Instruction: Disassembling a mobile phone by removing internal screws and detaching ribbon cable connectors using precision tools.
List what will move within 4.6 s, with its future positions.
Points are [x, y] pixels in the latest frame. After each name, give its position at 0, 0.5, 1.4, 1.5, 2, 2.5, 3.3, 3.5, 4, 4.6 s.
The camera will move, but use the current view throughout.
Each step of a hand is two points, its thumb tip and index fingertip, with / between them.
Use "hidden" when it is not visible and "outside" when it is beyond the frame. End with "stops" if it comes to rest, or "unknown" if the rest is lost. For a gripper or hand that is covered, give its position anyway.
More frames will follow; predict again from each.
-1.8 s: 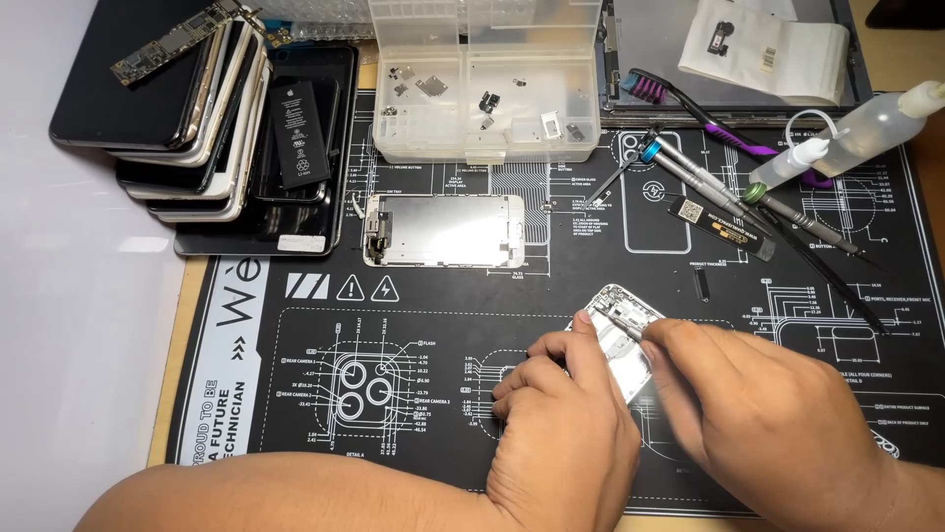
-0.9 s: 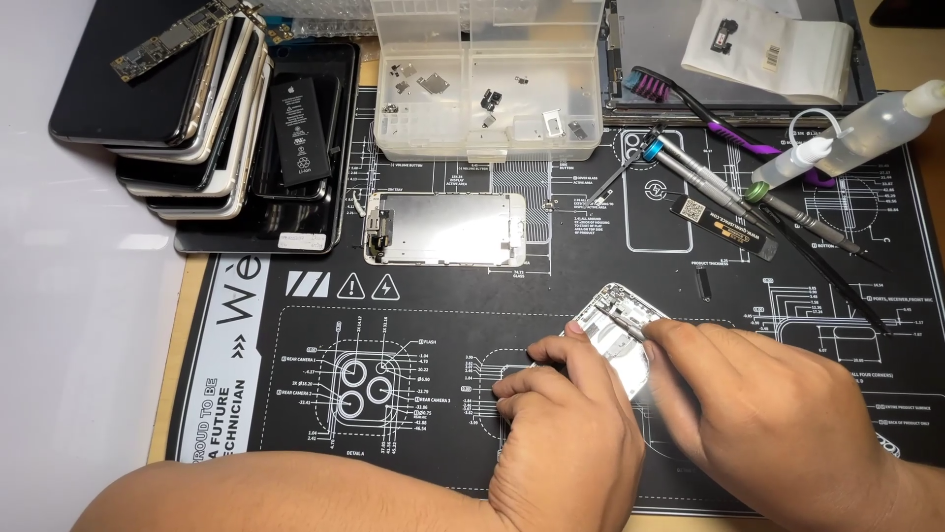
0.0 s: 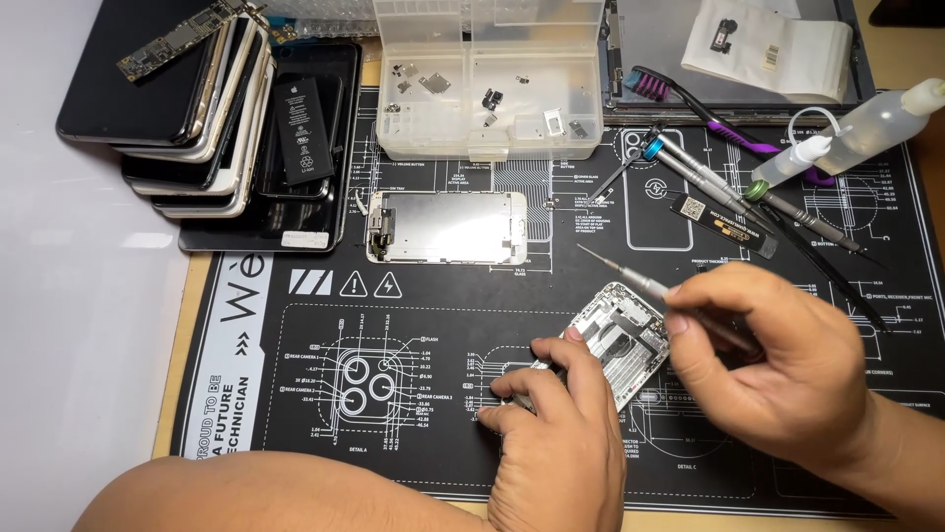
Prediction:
silver screwdriver with red cap: [667, 296] [677, 290] [666, 274] [693, 256] [727, 198] [713, 197] [720, 193] stops
open phone housing: [601, 356] [603, 361] [605, 357] [603, 355] [584, 327] stops
left hand: [602, 412]/[571, 335] [610, 415]/[585, 332] [608, 417]/[582, 332] [600, 413]/[583, 332] [590, 402]/[566, 322] [580, 402]/[561, 325] stops
right hand: [675, 320]/[677, 300] [668, 298]/[645, 280] [671, 279]/[645, 267] [695, 255]/[667, 247] [708, 204]/[741, 140] [699, 195]/[768, 130] [705, 189]/[776, 122] [707, 188]/[775, 123] [725, 184]/[788, 121] [728, 183]/[788, 121]

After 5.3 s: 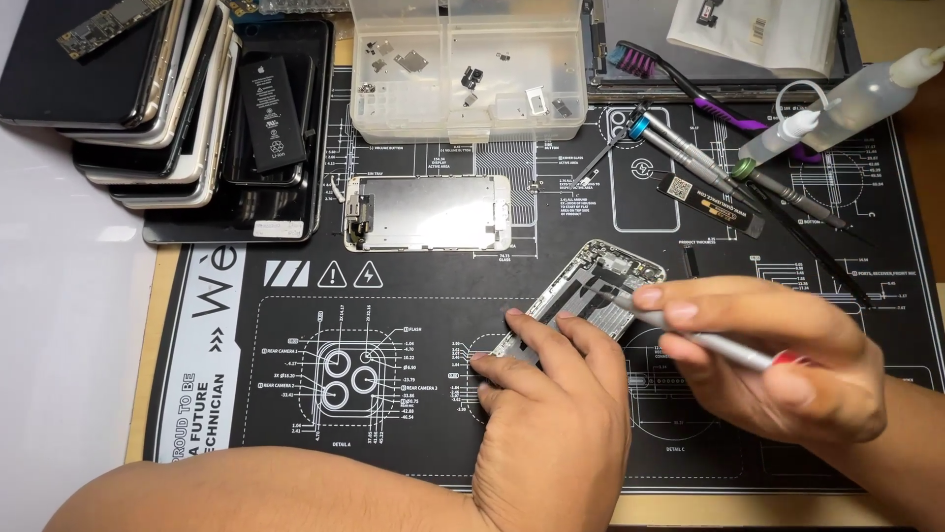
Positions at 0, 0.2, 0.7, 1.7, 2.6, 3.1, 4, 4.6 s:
silver screwdriver with red cap: [700, 335] [669, 330] [637, 319] [627, 332] [622, 345] [621, 331] [627, 316] [639, 349]
left hand: [578, 375]/[562, 321] [578, 371]/[565, 322] [580, 375]/[566, 322] [585, 370]/[568, 321] [591, 362]/[567, 320] [606, 360]/[566, 320] [579, 378]/[565, 323] [581, 365]/[549, 326]
right hand: [727, 368]/[691, 325] [649, 346]/[707, 356] [626, 335]/[661, 329] [638, 359]/[632, 360] [626, 376]/[619, 374] [646, 367]/[627, 348] [640, 332]/[659, 319] [655, 385]/[641, 383]

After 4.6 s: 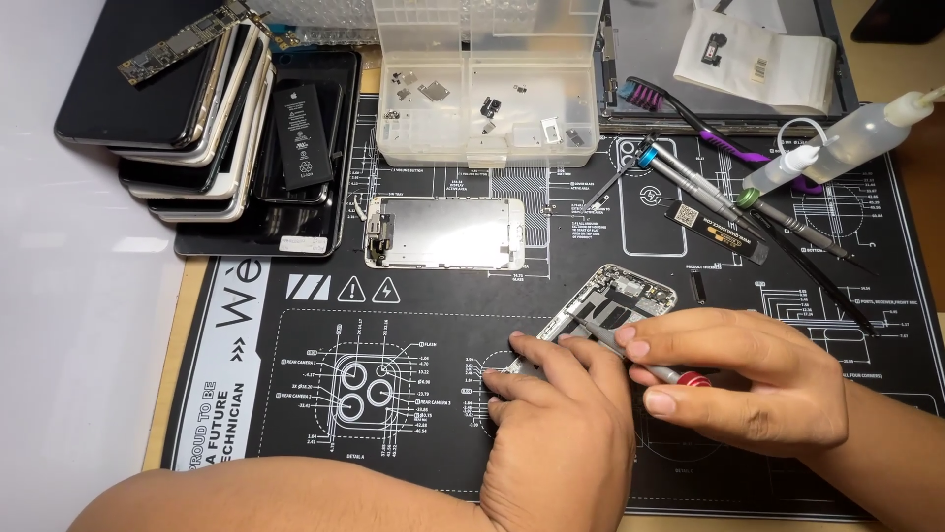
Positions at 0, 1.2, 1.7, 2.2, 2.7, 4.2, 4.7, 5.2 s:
silver screwdriver with red cap: [650, 366] [639, 369] [731, 289] [738, 284] [764, 266] [822, 259] [866, 274] [848, 249]
open phone housing: [594, 332] [595, 333] [599, 340] [603, 336] [637, 327] [630, 332] [625, 350] [686, 267]
left hand: [591, 382]/[561, 343] [597, 386]/[546, 349] [601, 408]/[577, 327] [595, 410]/[573, 319] [594, 324]/[591, 332] [570, 308]/[571, 307] [611, 304]/[588, 283] [623, 230]/[628, 199]
right hand: [665, 401]/[652, 398] [657, 407]/[636, 392] [735, 300]/[840, 278] [725, 291]/[810, 278] [761, 275]/[877, 239] [811, 268]/outside [858, 282]/outside [805, 254]/[796, 205]

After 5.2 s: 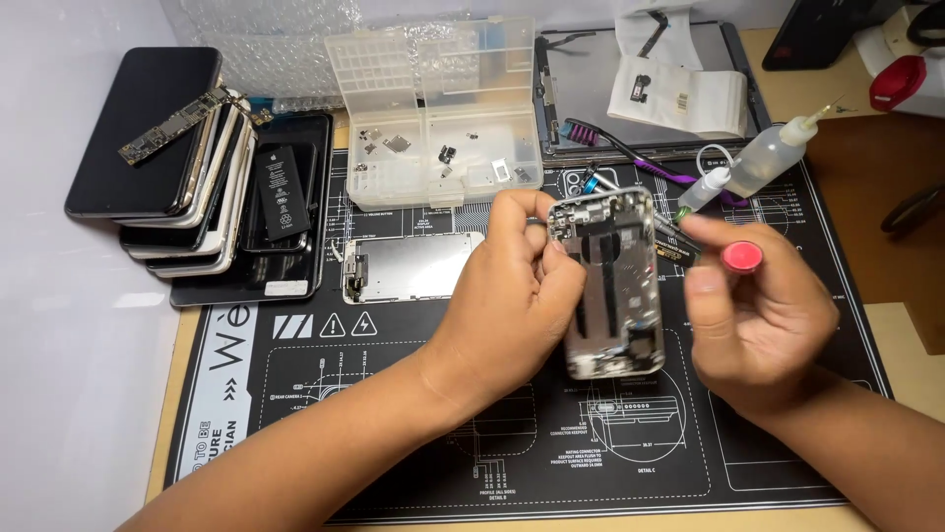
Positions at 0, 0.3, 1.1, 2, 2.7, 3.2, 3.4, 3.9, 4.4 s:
silver screwdriver with red cap: [738, 259] [703, 278] [698, 292] [689, 281] [672, 317] [679, 308] [685, 305] [623, 361] [604, 364]
open phone housing: [608, 284] [614, 277] [615, 279] [608, 281] [593, 301] [595, 296] [598, 293] [600, 387] [598, 389]
left hand: [553, 257]/[557, 230] [555, 258]/[574, 189] [576, 247]/[581, 214] [570, 251]/[572, 223] [570, 237]/[579, 244] [569, 238]/[588, 219] [571, 244]/[581, 209] [487, 232]/[479, 244] [489, 228]/[485, 240]
right hand: [704, 265]/[696, 224] [662, 258]/[668, 245] [660, 249]/[664, 229] [646, 258]/[652, 228] [631, 283]/[632, 257] [632, 279]/[635, 253] [642, 273]/[640, 251] [600, 353]/[580, 346] [611, 357]/[582, 348]

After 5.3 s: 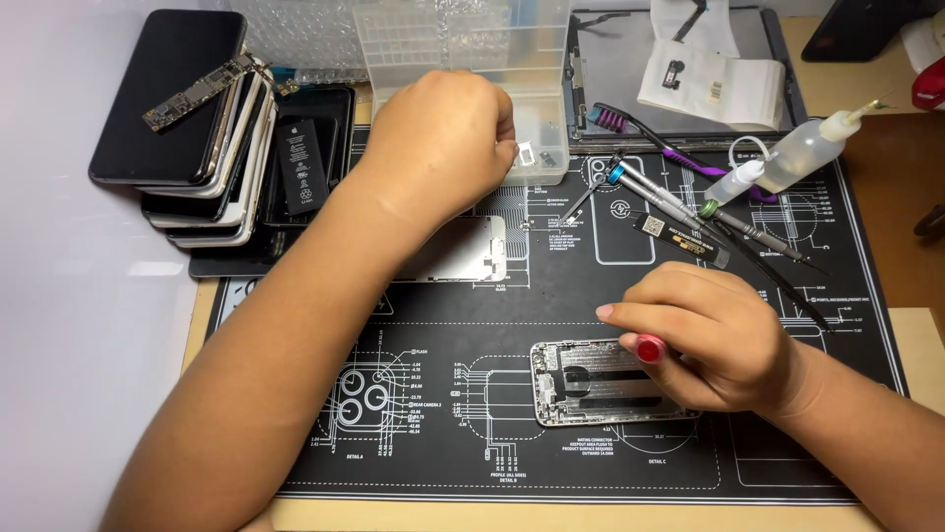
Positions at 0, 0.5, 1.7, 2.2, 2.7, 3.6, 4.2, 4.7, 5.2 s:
silver screwdriver with red cap: [654, 349] [736, 319] [726, 300] [752, 288] [745, 268] [594, 148] [609, 145] [598, 138] [583, 156]
small silver SIM tray: [526, 154] hidden [532, 144] [538, 215] [544, 278] stops
left hand: [493, 142]/[497, 153] [513, 144]/[506, 154] [521, 120]/[508, 135] [548, 220]/[525, 224] [524, 231]/[506, 241] [499, 166]/[517, 160] [525, 156]/[504, 157] [520, 120]/[510, 123] [527, 141]/[501, 158]
right hand: [634, 340]/[606, 314] [721, 326]/[718, 292] [739, 318]/[709, 277] [784, 307]/[743, 273] [753, 274]/[742, 253] [591, 152]/[574, 140] [609, 147]/[598, 132] [595, 142]/[583, 129] [576, 159]/[562, 146]

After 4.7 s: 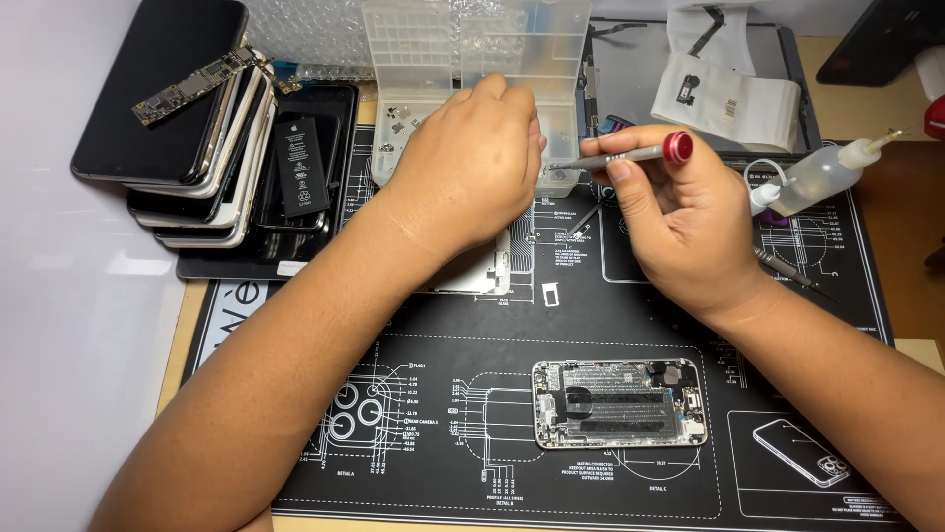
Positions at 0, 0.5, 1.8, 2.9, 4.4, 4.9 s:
silver screwdriver with red cap: [620, 157] [604, 174] [637, 130] [657, 136] [808, 110] [793, 111]
left hand: [536, 131]/[524, 133] [541, 153]/[513, 168] [539, 166]/[527, 175] [532, 149]/[525, 160] [495, 151]/[502, 163] [504, 140]/[513, 163]
right hand: [618, 162]/[605, 147] [597, 178]/[582, 163] [640, 124]/[632, 117] [659, 129]/[651, 122] [823, 98]/[806, 86] [801, 95]/[788, 87]

